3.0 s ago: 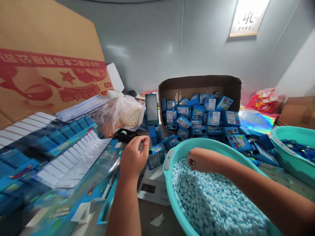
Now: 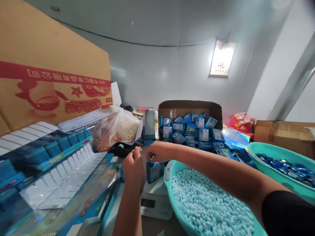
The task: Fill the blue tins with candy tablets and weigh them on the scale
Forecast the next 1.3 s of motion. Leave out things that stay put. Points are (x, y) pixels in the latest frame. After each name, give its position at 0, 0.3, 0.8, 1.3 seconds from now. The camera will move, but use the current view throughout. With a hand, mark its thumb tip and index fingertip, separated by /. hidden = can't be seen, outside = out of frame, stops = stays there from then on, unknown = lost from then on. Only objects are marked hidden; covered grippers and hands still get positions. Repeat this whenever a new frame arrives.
left hand: (138, 147)/(142, 150) (136, 148)/(140, 150) (136, 148)/(138, 148) (145, 148)/(146, 149)
right hand: (154, 161)/(150, 161) (156, 161)/(150, 163) (163, 160)/(159, 163) (196, 201)/(185, 192)

